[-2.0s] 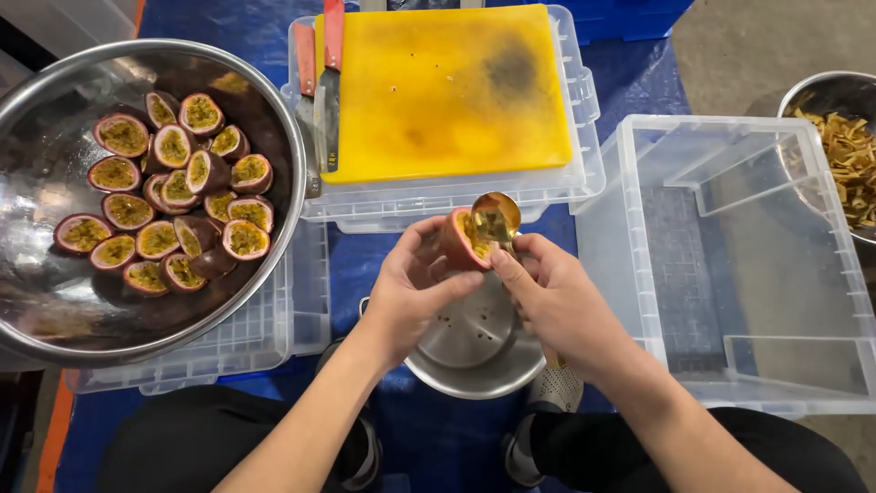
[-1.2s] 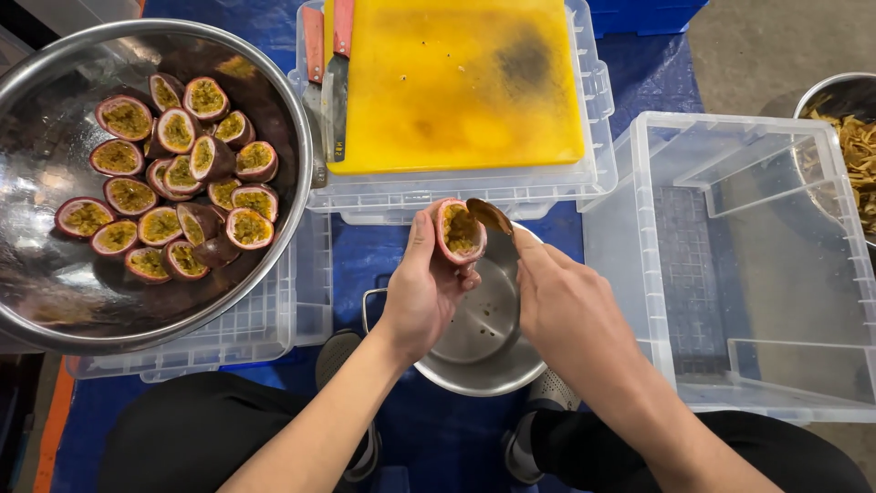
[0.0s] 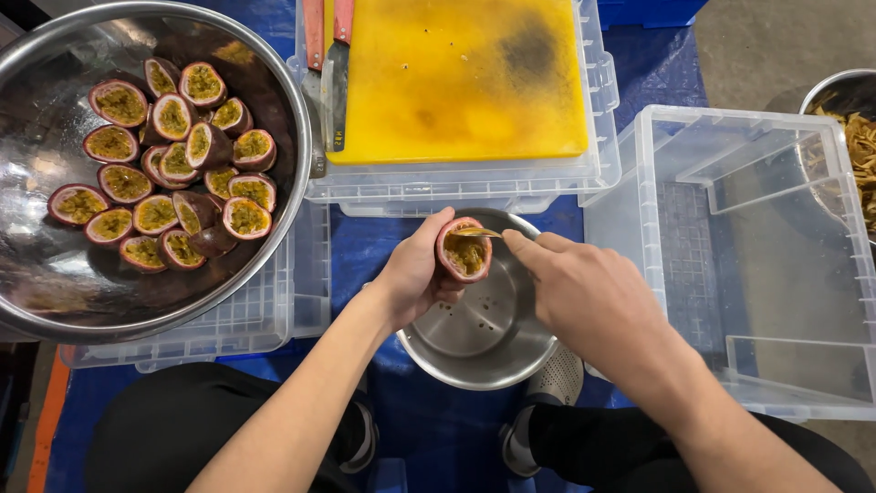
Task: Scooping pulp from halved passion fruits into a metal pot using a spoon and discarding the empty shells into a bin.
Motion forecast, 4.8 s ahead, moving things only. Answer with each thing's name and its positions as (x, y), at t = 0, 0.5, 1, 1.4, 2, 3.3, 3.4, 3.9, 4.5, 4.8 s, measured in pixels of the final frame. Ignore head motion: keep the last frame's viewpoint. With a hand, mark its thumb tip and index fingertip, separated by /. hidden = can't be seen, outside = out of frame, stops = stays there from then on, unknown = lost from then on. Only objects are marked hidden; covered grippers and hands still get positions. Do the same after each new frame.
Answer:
gold metal spoon: (487, 233) (481, 250) (480, 276) (503, 267) (506, 266) (520, 330) (505, 359) (494, 376) (500, 351) (511, 336)
passion fruit half: (464, 251) (457, 261) (466, 271) (472, 269) (465, 265) (467, 262) (489, 260) (697, 273) stops
left hand: (458, 202)/(477, 250) (458, 218)/(460, 268) (478, 246)/(465, 269) (468, 241)/(483, 263) (460, 235)/(479, 262) (478, 239)/(464, 251) (496, 231)/(499, 250) (493, 148)/(464, 193) (219, 139)/(164, 159) (233, 140)/(188, 154)
right hand: (550, 271)/(507, 231) (540, 276)/(497, 256) (522, 293)/(495, 290) (555, 294)/(524, 280) (552, 288)/(522, 278) (556, 325)/(548, 333) (534, 351)/(532, 357) (533, 367)/(522, 376) (557, 359)/(529, 357) (562, 350)/(541, 344)

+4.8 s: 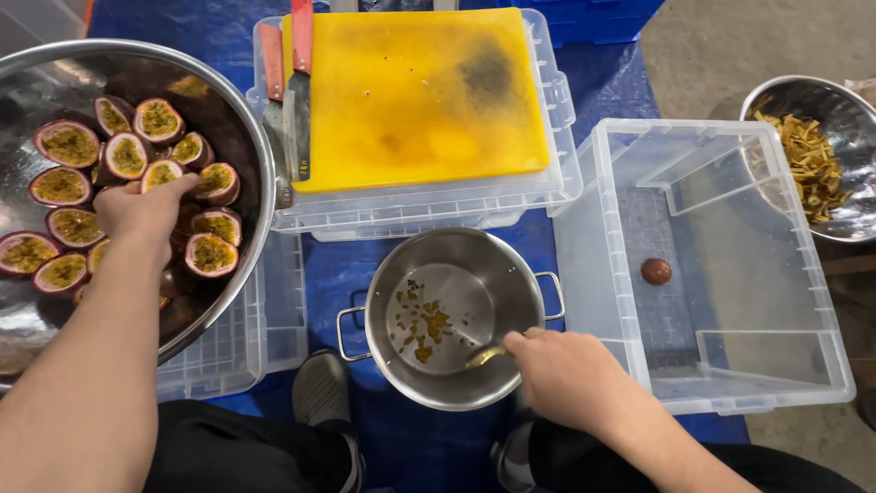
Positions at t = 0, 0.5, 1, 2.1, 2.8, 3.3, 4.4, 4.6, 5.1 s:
gold metal spoon: (490, 355) (561, 278) (468, 280) (468, 286) (469, 292) (465, 288) stops
passion fruit half: (164, 178) (281, 186) (437, 293) (443, 295) (446, 298) (450, 297) (448, 286) (451, 284) (450, 291)
left hand: (195, 176)/(147, 193) (330, 230)/(286, 160) (458, 330)/(425, 267) (446, 331)/(445, 269) (447, 335)/(454, 270) (452, 336)/(461, 269) (448, 310)/(453, 261) (446, 304)/(455, 263) (460, 326)/(454, 269)
right hand: (540, 365)/(520, 360) (574, 309)/(564, 298) (507, 314)/(486, 281) (523, 303)/(484, 277) (525, 302)/(481, 287) (519, 306)/(479, 288) (499, 312)/(480, 301) (490, 303)/(474, 292) (512, 304)/(480, 278)

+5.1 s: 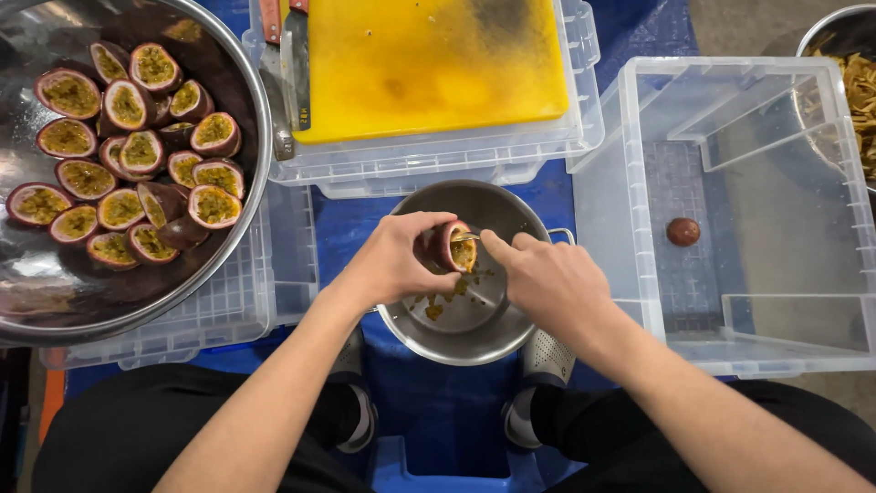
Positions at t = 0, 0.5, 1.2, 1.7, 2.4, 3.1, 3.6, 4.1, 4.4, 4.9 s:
gold metal spoon: (469, 237) (481, 245) (479, 267) (480, 251) (480, 249) (488, 255) (495, 263) (476, 262) (481, 248) (487, 242)
left hand: (464, 283)/(459, 224) (462, 278)/(467, 223) (455, 291)/(463, 245) (455, 273)/(451, 216) (457, 272)/(461, 223) (451, 284)/(449, 238) (455, 280)/(450, 236) (460, 278)/(454, 234) (469, 282)/(462, 224) (468, 282)/(473, 228)
right hand: (520, 260)/(487, 233) (507, 261)/(493, 252) (498, 263)/(492, 272) (502, 260)/(490, 261) (504, 254)/(493, 254) (505, 261)/(499, 264) (507, 267)/(499, 270) (494, 269)/(479, 274) (501, 259)/(496, 247) (498, 249)/(501, 269)

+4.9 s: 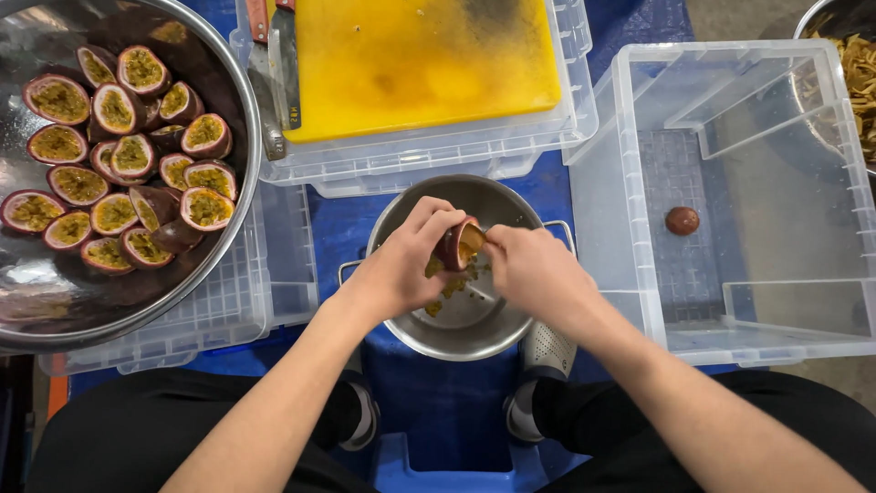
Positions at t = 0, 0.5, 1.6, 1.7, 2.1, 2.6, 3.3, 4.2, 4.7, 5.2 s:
gold metal spoon: (478, 237) (475, 227) (477, 243) (470, 247) (472, 232) (489, 242) (476, 244) (489, 257) (493, 253) (479, 236)
left hand: (460, 278)/(462, 223) (462, 260)/(456, 209) (468, 274)/(465, 225) (461, 265)/(460, 219) (472, 260)/(458, 211) (452, 260)/(450, 218) (459, 258)/(460, 221) (453, 282)/(468, 221) (460, 279)/(462, 208) (463, 281)/(471, 209)
right hand: (488, 244)/(493, 263) (497, 231)/(501, 243) (514, 252)/(496, 240) (512, 266)/(491, 249) (512, 257)/(494, 234) (528, 244)/(509, 242) (496, 251)/(484, 259) (537, 253)/(506, 256) (523, 254)/(499, 253) (507, 244)/(493, 236)

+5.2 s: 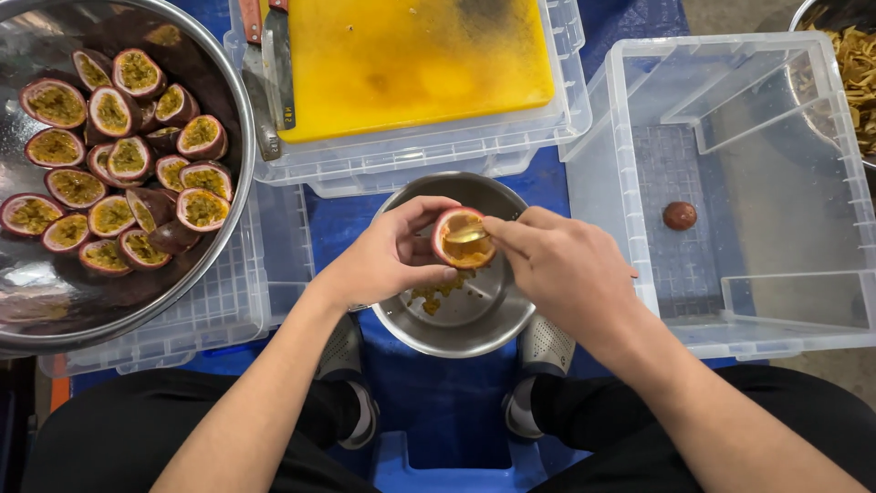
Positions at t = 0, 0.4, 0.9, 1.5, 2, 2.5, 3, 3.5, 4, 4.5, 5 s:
gold metal spoon: (474, 233) (524, 204) (572, 168) (491, 242) (484, 247) (476, 190) (471, 199) (470, 230) (453, 227) (459, 214) (464, 234)
passion fruit half: (201, 210) (201, 210) (201, 210) (201, 210) (190, 204) (405, 211) (445, 223) (448, 231) (439, 225) (442, 229) (449, 233)
left hand: (458, 278)/(466, 206) (452, 265)/(428, 212) (663, 267)/(643, 230) (214, 207)/(212, 202) (218, 227)/(183, 190) (445, 243)/(386, 186) (473, 250)/(424, 205) (477, 264)/(441, 209) (477, 250)/(424, 210) (474, 249)/(421, 217) (482, 266)/(446, 211)
right hand: (502, 241)/(488, 233) (541, 217)/(527, 200) (595, 182)/(583, 174) (525, 252)/(517, 262) (517, 255)/(507, 254) (505, 217)/(484, 184) (517, 236)/(491, 207) (536, 254)/(492, 224) (506, 259)/(469, 224) (518, 244)/(487, 218) (508, 249)/(482, 235)

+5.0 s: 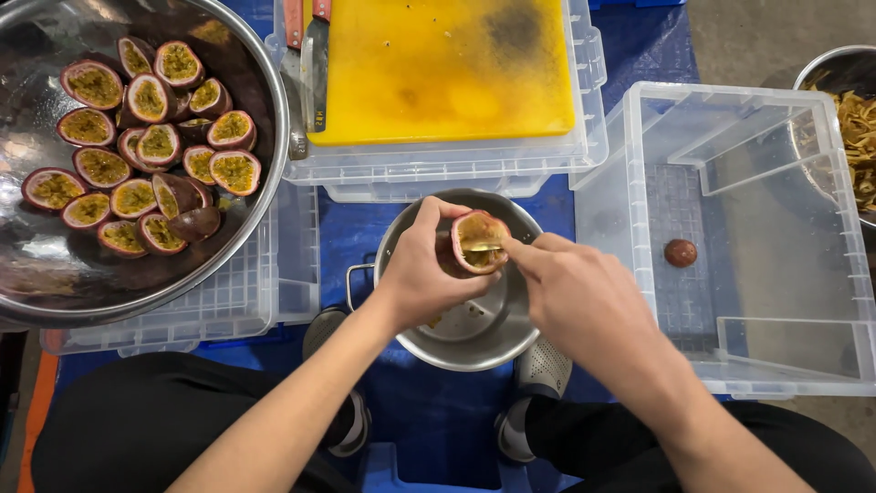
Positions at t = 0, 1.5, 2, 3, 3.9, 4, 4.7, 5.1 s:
gold metal spoon: (486, 246) (495, 231) (490, 222) (476, 248) (478, 252) (478, 255) (484, 250) (489, 255)
passion fruit half: (479, 242) (473, 230) (469, 226) (468, 235) (472, 242) (472, 245) (474, 249) (470, 254)
left hand: (501, 278)/(470, 223) (464, 254)/(477, 217) (440, 207)/(492, 216) (448, 203)/(494, 240) (455, 210)/(496, 246) (455, 210)/(491, 251) (475, 229)/(484, 230) (463, 233)/(473, 239)
right hand: (528, 264)/(502, 249) (542, 260)/(514, 223) (539, 261)/(510, 216) (529, 292)/(490, 240) (534, 298)/(497, 241) (527, 287)/(495, 245) (522, 273)/(492, 259) (530, 274)/(499, 254)

